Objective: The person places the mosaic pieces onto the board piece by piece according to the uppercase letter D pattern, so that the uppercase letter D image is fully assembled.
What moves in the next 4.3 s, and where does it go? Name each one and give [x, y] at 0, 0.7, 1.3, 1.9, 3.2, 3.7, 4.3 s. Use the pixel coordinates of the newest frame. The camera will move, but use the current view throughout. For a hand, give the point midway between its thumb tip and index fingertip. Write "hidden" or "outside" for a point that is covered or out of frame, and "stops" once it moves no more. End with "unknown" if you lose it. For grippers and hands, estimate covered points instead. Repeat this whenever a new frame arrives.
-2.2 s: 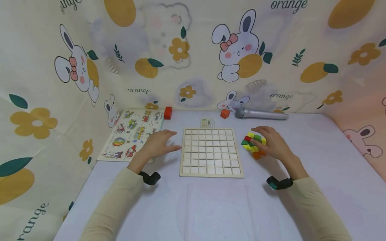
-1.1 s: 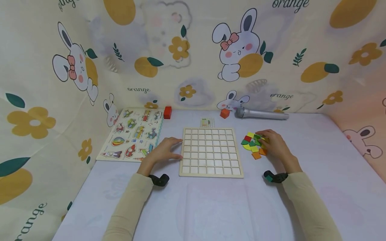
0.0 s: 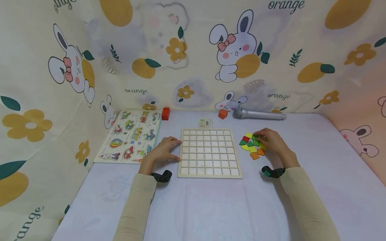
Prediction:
light green square tile: [255, 137] [253, 134] [210, 134] [193, 138] stops
right hand: [259, 138] [255, 135] [213, 135] [196, 137] [205, 134] [235, 134] [258, 142]

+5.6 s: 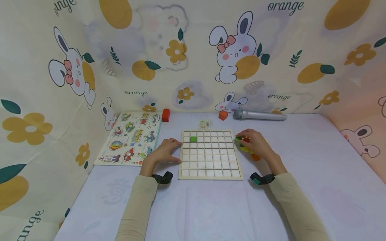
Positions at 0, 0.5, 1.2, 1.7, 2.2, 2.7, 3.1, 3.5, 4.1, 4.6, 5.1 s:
light green square tile: [237, 141] [212, 139] [201, 139] stops
yellow quarter-circle tile: [249, 136] [249, 136] [249, 136] [249, 136] [249, 136] [249, 136] [249, 137] [248, 135] [217, 138] [208, 139] [208, 139]
right hand: [241, 139] [214, 139] [203, 139] [204, 139] [225, 133] [249, 135] [252, 137] [252, 135] [222, 137] [213, 139] [211, 140]

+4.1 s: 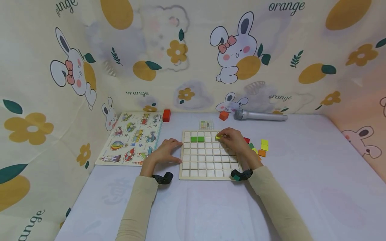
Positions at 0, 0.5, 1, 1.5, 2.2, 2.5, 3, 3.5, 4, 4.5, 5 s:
yellow quarter-circle tile: [218, 138] [209, 139] stops
dark green quarter-circle tile: [244, 144] [244, 144] [244, 144] [244, 144] [244, 144] [244, 144] [243, 144] [229, 141] [216, 144] stops
right hand: [222, 138] [213, 140] [212, 140] [220, 138] [243, 140] [245, 142] [247, 143] [233, 141] [220, 143] stops

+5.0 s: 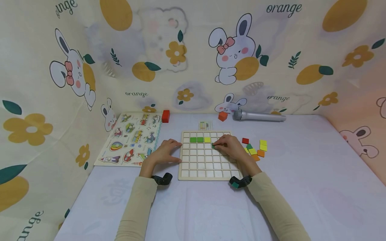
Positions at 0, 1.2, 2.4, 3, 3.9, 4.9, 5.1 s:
red square tile: [245, 141] [245, 141] [227, 142] [216, 151] stops
right hand: [218, 146] [245, 140] [230, 143] [220, 152] [221, 152] [247, 144] [250, 144]

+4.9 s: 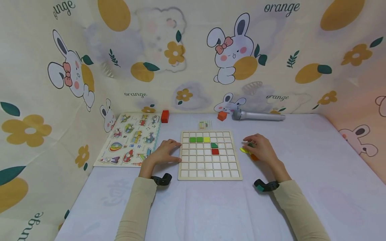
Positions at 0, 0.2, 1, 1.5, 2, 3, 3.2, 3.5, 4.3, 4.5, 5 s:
dark green quarter-circle tile: [250, 145] [250, 145] [246, 144] [227, 150] [215, 157] stops
right hand: [247, 143] [249, 143] [248, 143] [230, 150] [219, 157] [219, 158] [219, 158] [223, 155] [253, 148] [256, 149] [259, 150]

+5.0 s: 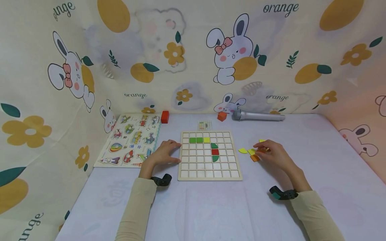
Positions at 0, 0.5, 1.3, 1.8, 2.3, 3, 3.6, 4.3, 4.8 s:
yellow quarter-circle tile: [243, 151] [243, 151] [242, 151] [222, 157] [208, 167] stops
right hand: [259, 151] [259, 152] [245, 151] [226, 157] [212, 167] [212, 166] [233, 154] [256, 157] [255, 158]

